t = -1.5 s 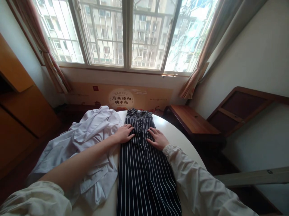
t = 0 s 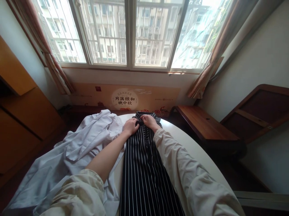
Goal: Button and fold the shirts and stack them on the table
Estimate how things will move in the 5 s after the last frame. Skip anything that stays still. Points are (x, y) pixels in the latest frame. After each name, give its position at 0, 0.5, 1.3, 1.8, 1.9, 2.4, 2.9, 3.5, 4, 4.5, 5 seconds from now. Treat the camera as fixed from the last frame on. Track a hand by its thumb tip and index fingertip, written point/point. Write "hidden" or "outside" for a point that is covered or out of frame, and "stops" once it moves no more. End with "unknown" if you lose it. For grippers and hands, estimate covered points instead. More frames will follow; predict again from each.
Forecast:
black pinstriped shirt: (145, 162) (146, 163) (147, 163) (149, 162) (149, 161) (148, 159) (149, 157) (150, 171) stops
left hand: (139, 124)/(139, 122) (138, 123)/(138, 122) (140, 124)/(139, 120) (135, 119)/(130, 116) (136, 119)/(132, 117) (136, 114)/(134, 113) (138, 109)/(134, 107) (138, 134)/(135, 127) (135, 136)/(136, 134) (129, 150)/(134, 147) (138, 139)/(133, 136)
right hand: (143, 119)/(140, 119) (142, 120)/(142, 120) (142, 122)/(140, 121) (157, 117)/(160, 117) (157, 118)/(159, 118) (154, 113)/(157, 113) (159, 108)/(162, 107) (160, 131)/(159, 125) (161, 133)/(161, 131) (169, 150)/(163, 142) (159, 142)/(163, 141)

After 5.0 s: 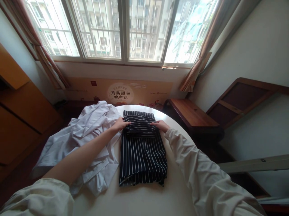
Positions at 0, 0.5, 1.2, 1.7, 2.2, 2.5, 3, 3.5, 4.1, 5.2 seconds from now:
black pinstriped shirt: (142, 147) (142, 147) (143, 148) (143, 148) (143, 149) (143, 152) (144, 152) (143, 153) (143, 153) (143, 132)
left hand: (132, 123)/(128, 121) (129, 116)/(127, 119) (134, 127)/(133, 124) (134, 126)/(134, 125) (133, 138)/(133, 139) (132, 151)/(131, 150) (130, 159)/(125, 160) (139, 127)/(139, 120) (139, 148)/(142, 130) (134, 136)/(138, 127)
right hand: (149, 125)/(153, 124) (150, 121)/(149, 119) (149, 123)/(148, 123) (152, 122)/(149, 122) (154, 136)/(153, 135) (157, 148)/(155, 146) (159, 149)/(161, 151) (149, 122)/(150, 118) (146, 135)/(146, 123) (153, 131)/(150, 127)

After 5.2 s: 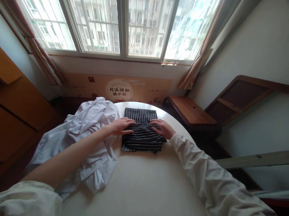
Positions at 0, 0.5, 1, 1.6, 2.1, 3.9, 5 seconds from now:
black pinstriped shirt: (142, 130) (142, 130) (141, 132) (141, 132) (141, 132) (145, 97) (145, 133)
left hand: (133, 133)/(137, 124) (127, 148)/(132, 145) (127, 148)/(131, 148) (140, 136)/(140, 125) (138, 122)/(136, 115) unknown
right hand: (153, 128)/(150, 124) (157, 145)/(152, 141) (158, 145)/(154, 146) (143, 135)/(142, 124) (148, 125)/(149, 117) (160, 90)/(162, 88) (145, 129)/(145, 119)

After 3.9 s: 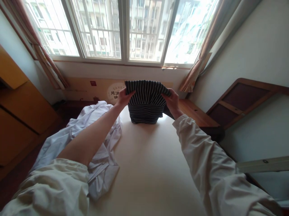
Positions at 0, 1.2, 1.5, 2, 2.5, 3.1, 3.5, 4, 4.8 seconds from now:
black pinstriped shirt: (146, 101) (146, 137) (146, 137) (146, 137) (146, 137) (146, 137) (151, 135) (153, 134) (165, 129)
right hand: (161, 94)/(163, 92) (146, 133)/(146, 123) (152, 133)/(155, 124) (146, 121)/(147, 115) (156, 125)/(160, 118) (153, 150)/(153, 135) (160, 144)/(160, 133) (167, 144)/(169, 137) (180, 132)/(180, 127)

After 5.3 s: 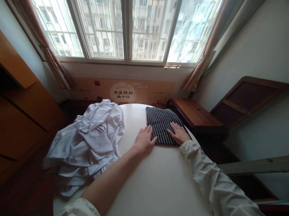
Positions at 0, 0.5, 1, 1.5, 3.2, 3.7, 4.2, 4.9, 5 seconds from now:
white shirt: (89, 142) (89, 142) (89, 142) (89, 142) (105, 136) (108, 135) (108, 135) (113, 132) (114, 131)
left hand: (158, 137)/(153, 127) (156, 136)/(153, 128) (156, 136)/(153, 128) (158, 133)/(153, 131) (132, 120)/(133, 115) (112, 118)/(113, 111) (120, 125)/(118, 123) (114, 115)/(108, 118) (114, 112)/(108, 118)
right hand: (168, 130)/(170, 123) (163, 126)/(164, 120) (160, 129)/(161, 122) (160, 129)/(161, 122) (156, 130)/(156, 120) (167, 115)/(165, 114) (173, 110)/(172, 107) (152, 114)/(151, 116) (156, 110)/(155, 113)

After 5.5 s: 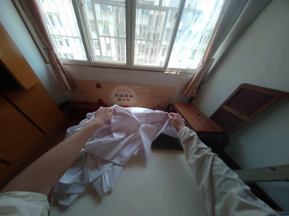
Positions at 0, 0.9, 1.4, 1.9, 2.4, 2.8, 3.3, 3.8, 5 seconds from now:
white shirt: (124, 133) (130, 135) (128, 137) (128, 136) (128, 136) (128, 134) (131, 134) (136, 137) (134, 149)
left hand: (116, 110)/(113, 114) (122, 122)/(120, 125) (126, 115)/(121, 118) (126, 117)/(124, 114) (133, 120)/(134, 110) (130, 150)/(131, 142) (131, 137)/(131, 137) (133, 133)/(128, 135) (141, 123)/(139, 121)
right hand: (167, 115)/(165, 118) (176, 116)/(173, 114) (165, 118)/(167, 121) (157, 120)/(156, 118) (154, 122)/(155, 115) (154, 148)/(158, 144) (167, 135)/(167, 136) (184, 142)/(183, 143) (151, 120)/(153, 119)

